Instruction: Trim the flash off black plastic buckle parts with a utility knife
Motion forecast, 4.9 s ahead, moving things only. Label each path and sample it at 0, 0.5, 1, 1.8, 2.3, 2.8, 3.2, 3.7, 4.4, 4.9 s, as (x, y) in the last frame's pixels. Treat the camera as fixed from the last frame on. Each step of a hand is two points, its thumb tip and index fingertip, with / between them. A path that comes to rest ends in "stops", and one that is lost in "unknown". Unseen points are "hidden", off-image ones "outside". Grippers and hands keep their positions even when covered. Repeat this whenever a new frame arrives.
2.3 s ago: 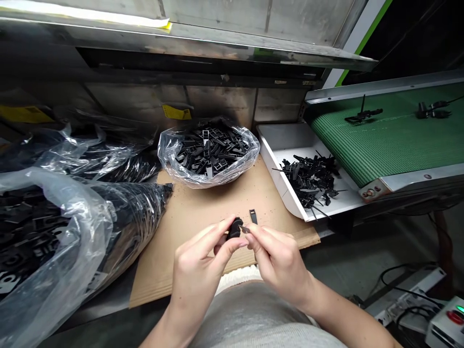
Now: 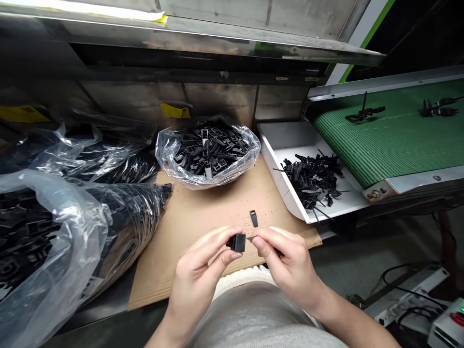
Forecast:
utility knife: (267, 246) (252, 278) (264, 245) (263, 232) (257, 248) (254, 252) (262, 270) (265, 256) (266, 263) (268, 268)
black plastic buckle body: (237, 243) (233, 230) (235, 240) (235, 247) (231, 247) (228, 252) (229, 262) (235, 261) (248, 270) hidden
left hand: (239, 250)/(245, 235) (234, 242)/(237, 225) (236, 247)/(241, 234) (231, 248)/(240, 243) (236, 252)/(239, 247) (232, 257)/(238, 252) (231, 263)/(239, 257) (234, 265)/(244, 253) (239, 271)/(257, 261) unknown
right hand: (258, 243)/(248, 252) (248, 259)/(244, 277) (257, 252)/(240, 238) (259, 235)/(246, 220) (257, 254)/(243, 246) (254, 256)/(239, 252) (246, 269)/(256, 297) (260, 257)/(253, 271) (264, 270)/(264, 286) (244, 244)/(240, 242)

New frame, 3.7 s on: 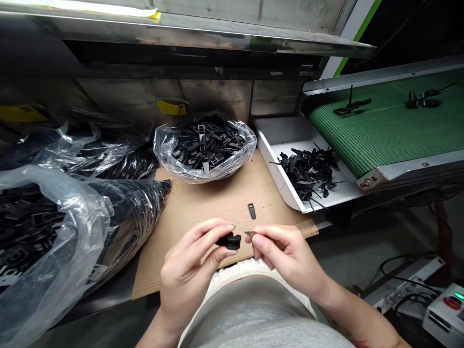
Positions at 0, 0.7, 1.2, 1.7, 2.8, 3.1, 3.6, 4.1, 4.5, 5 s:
utility knife: (258, 237) (258, 242) (262, 249) (250, 203) (274, 238) (275, 237) (286, 237) (266, 220) (258, 217) (279, 238)
black plastic buckle body: (230, 242) (242, 249) hidden hidden hidden hidden hidden hidden hidden hidden
black slotted buckle lever: (252, 211) (252, 211) (252, 211) (248, 204) (236, 231) (237, 232) (236, 233) (242, 231) stops
left hand: (229, 246)/(237, 232) (234, 251)/(249, 239) unknown
right hand: (253, 237)/(247, 251) (256, 248)/(256, 263) (239, 228)/(235, 228) (244, 204)/(246, 201) (249, 234)/(243, 238) (249, 236)/(241, 236) (272, 212)/(263, 206) (250, 228)/(246, 225) (257, 223)/(245, 214) (263, 233)/(253, 227)

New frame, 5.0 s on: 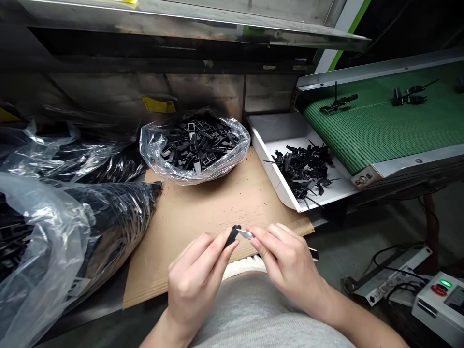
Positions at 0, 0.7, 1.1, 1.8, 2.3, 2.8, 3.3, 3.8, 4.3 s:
utility knife: (274, 243) (271, 231) (256, 251) (259, 243) (252, 228) (258, 246) (254, 232) (247, 240) (279, 217)
black slotted buckle lever: (232, 236) (231, 235) (228, 228) (226, 232) (229, 244) (228, 240) (226, 242) (224, 250) hidden
left hand: (231, 248)/(236, 235) (219, 235)/(222, 218) (222, 228)/(224, 223) (224, 240)/(232, 234) (225, 246)/(234, 243) (225, 247)/(232, 240) (225, 245)/(231, 251) (221, 241)/(223, 266) unknown
right hand: (256, 239)/(247, 232) (249, 234)/(243, 234) (238, 242)/(230, 241) (250, 249)/(238, 245) (256, 235)/(245, 229) (246, 250)/(236, 247) (255, 232)/(244, 238) (229, 255)/(227, 242) (258, 197)/(259, 204)

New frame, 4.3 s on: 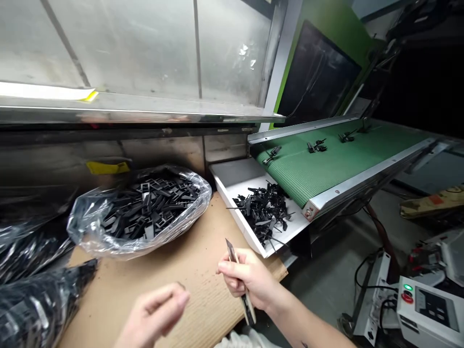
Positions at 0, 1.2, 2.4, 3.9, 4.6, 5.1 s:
utility knife: (240, 282) (221, 313) (218, 267) (249, 191) (202, 298) (202, 290)
black plastic molding runner: (272, 155) (272, 155) hidden (220, 188) (178, 305) (175, 301)
black slotted buckle lever: hidden hidden hidden hidden (198, 289) (204, 272)
right hand: (216, 265)/(220, 270) (203, 330)/(188, 331) (193, 275)/(207, 286) (222, 189)/(225, 194) (191, 304)/(185, 287) (168, 305)/(170, 296)

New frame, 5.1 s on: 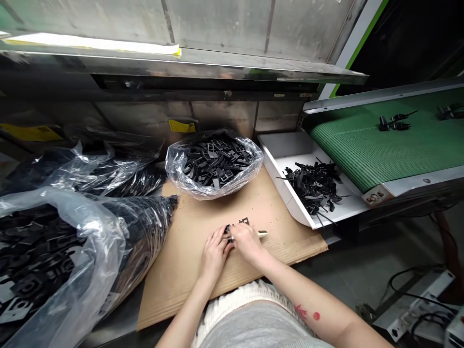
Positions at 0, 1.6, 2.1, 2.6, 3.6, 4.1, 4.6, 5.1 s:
utility knife: (250, 234) (333, 231) (283, 242) (305, 237) (288, 222) (293, 239) (297, 243) (280, 252)
black plastic buckle body: hidden hidden (257, 235) (265, 238) (261, 237) (256, 236) (256, 242) (261, 247)
right hand: (226, 236)/(226, 231) (330, 227)/(314, 223) (278, 245)/(264, 244) (302, 231)/(289, 237) (285, 225)/(275, 227) (281, 240)/(271, 236) (279, 245)/(264, 240) (274, 252)/(279, 275)

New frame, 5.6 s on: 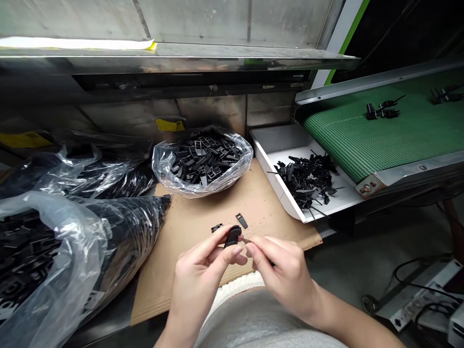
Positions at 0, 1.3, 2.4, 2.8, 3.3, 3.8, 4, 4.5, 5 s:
utility knife: (257, 250) (255, 271) (257, 259) (271, 241) (259, 253) (255, 238) (263, 232) (255, 244) (250, 245)
black plastic buckle body: (217, 228) (217, 228) (229, 250) (230, 250) (233, 251) (235, 244) (227, 241) (230, 244) (230, 247)
left hand: (238, 245)/(236, 228) (11, 256)/outside (226, 258)/(233, 243) (228, 260)/(233, 245) (229, 260)/(236, 243) (231, 251)/(238, 238) (224, 245)/(231, 233) (235, 250)/(237, 241) (231, 253)/(234, 245)
right hand: (254, 248)/(242, 255) (243, 248)/(242, 249) (247, 259)/(240, 261) (264, 239)/(254, 241) (248, 248)/(248, 268) (241, 241)/(250, 246) (252, 233)/(250, 241) (254, 249)/(241, 240) (249, 248)/(239, 248)

